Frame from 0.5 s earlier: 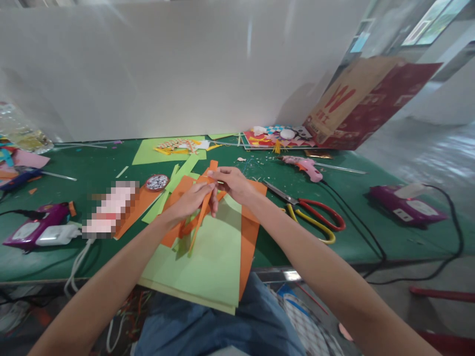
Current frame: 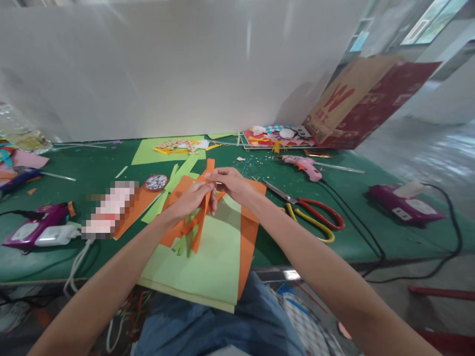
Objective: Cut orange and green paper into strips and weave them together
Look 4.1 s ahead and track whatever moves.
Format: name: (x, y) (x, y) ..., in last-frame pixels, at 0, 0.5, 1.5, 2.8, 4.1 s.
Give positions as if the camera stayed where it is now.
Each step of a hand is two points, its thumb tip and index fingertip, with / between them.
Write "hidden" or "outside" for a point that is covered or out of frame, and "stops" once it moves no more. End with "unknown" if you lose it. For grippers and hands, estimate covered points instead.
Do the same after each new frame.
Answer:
long creased orange paper strip: (204, 205) (204, 203) (205, 199) (206, 195) (210, 185)

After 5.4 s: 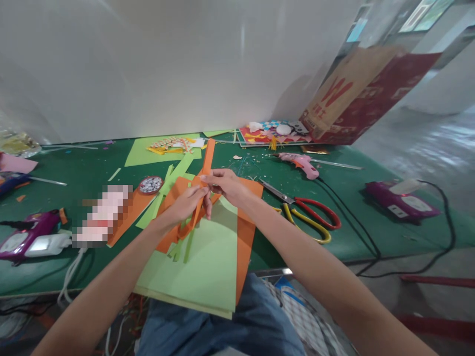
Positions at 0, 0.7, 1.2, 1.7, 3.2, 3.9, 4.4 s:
long creased orange paper strip: (204, 182) (206, 177) (205, 176) (206, 172) (211, 164) (216, 163) (217, 160)
folded orange paper strip: (185, 229) (185, 229) (185, 229) (185, 229) (162, 191) (169, 180) (189, 209)
left hand: (210, 188)/(207, 202) (209, 188)/(208, 207) (207, 187)/(206, 203) (210, 185)/(209, 207) (199, 180)/(201, 198) (168, 184)/(183, 182) (182, 204)/(205, 206)
right hand: (199, 178)/(214, 185) (200, 172)/(215, 181) (199, 173)/(214, 182) (202, 168)/(216, 179) (207, 161)/(218, 175) (212, 158)/(223, 172) (214, 156)/(224, 170)

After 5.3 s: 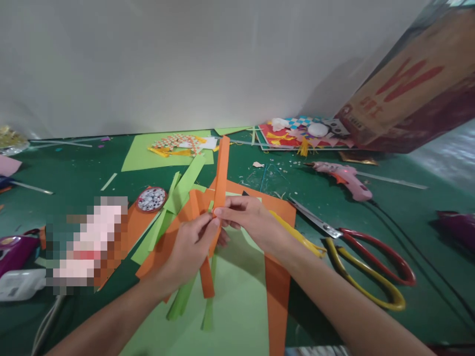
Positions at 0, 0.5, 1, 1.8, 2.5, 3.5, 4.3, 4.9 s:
long creased orange paper strip: (220, 194) (223, 187) (226, 180) (234, 173) (233, 172) (235, 167) (235, 168) (205, 192)
left hand: (218, 219)/(223, 235) (224, 223)/(222, 243) (222, 222)/(222, 242) (221, 222)/(220, 241) (223, 223)/(223, 242) (222, 222)/(224, 241) (220, 222)/(226, 244) (215, 211)/(204, 228)
right hand: (211, 211)/(226, 221) (214, 210)/(229, 220) (215, 209)/(228, 219) (215, 211)/(228, 221) (216, 205)/(234, 218) (215, 203)/(233, 217) (219, 203)/(235, 216) (208, 228)/(224, 233)

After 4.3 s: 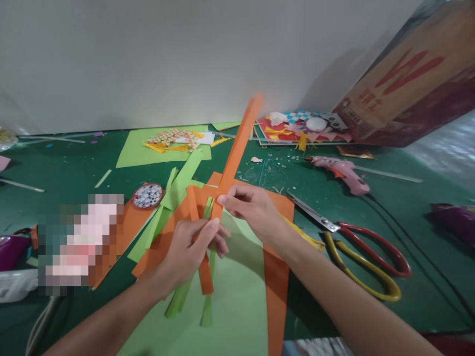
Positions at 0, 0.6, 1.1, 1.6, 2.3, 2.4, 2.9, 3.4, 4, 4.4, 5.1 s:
long creased orange paper strip: (234, 162) (203, 188) (198, 188) (185, 182) (149, 164) (140, 181) (218, 255) (215, 271) (215, 276) (214, 243) (207, 188)
left hand: (218, 217)/(225, 240) (213, 207)/(202, 224) (209, 205)/(197, 223) (197, 195)/(187, 215) (184, 188)/(179, 202) (199, 199)/(194, 205) (197, 200)/(202, 197) (211, 211)/(197, 229) (216, 216)/(201, 232) (198, 196)/(197, 212) (211, 203)/(210, 223)
right hand: (217, 198)/(233, 211) (206, 224)/(222, 229) (208, 213)/(221, 223) (209, 229)/(215, 234) (205, 215)/(214, 231) (209, 200)/(215, 224) (214, 203)/(219, 209) (212, 206)/(220, 213) (228, 192)/(236, 197) (208, 221)/(217, 222) (217, 200)/(213, 199)

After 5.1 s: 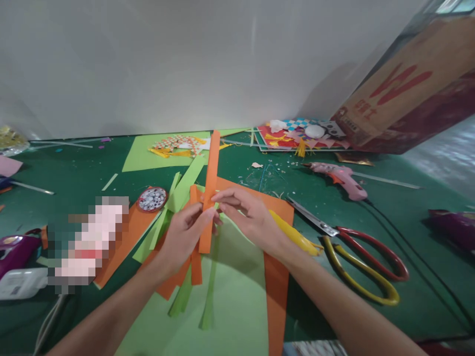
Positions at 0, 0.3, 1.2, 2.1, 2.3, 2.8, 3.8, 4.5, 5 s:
long creased orange paper strip: (210, 192) (214, 191) (227, 194) (223, 214) (221, 217) (221, 222) (215, 230) (213, 233) (209, 239)
left hand: (215, 206)/(213, 225) (218, 211)/(214, 231) (220, 222)/(218, 237) (220, 221)/(220, 241) (220, 221)/(220, 242) (222, 224)/(222, 239) (225, 226)/(223, 241) stops
right hand: (220, 203)/(216, 202) (214, 208)/(219, 209) (212, 213)/(230, 221) (216, 216)/(231, 219) (218, 212)/(229, 215) (215, 219)/(234, 222) (214, 220)/(229, 226) (218, 215)/(237, 219) (218, 219)/(241, 225)

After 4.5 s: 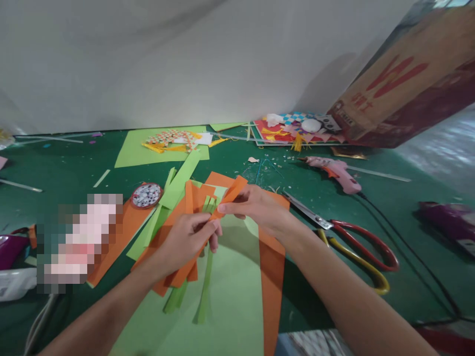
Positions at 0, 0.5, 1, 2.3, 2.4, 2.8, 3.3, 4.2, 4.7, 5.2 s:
long creased orange paper strip: (208, 229) (204, 236) (196, 251) (193, 253) (194, 253) (194, 253) (193, 246) (213, 255) (206, 242) (207, 227)
left hand: (218, 222)/(217, 239) (221, 220)/(218, 238) (220, 219)/(217, 238) (217, 218)/(216, 238) (218, 219)/(216, 238) (220, 219)/(218, 239) (212, 205)/(213, 227) (204, 202)/(191, 220) (192, 194)/(180, 213) (204, 198)/(183, 216)
right hand: (213, 211)/(232, 215) (213, 215)/(236, 220) (215, 210)/(228, 216) (224, 217)/(225, 222) (227, 214)/(228, 217) (240, 201)/(240, 204) (210, 206)/(219, 212) (209, 212)/(216, 217) (205, 220)/(211, 224) (210, 216)/(218, 220)

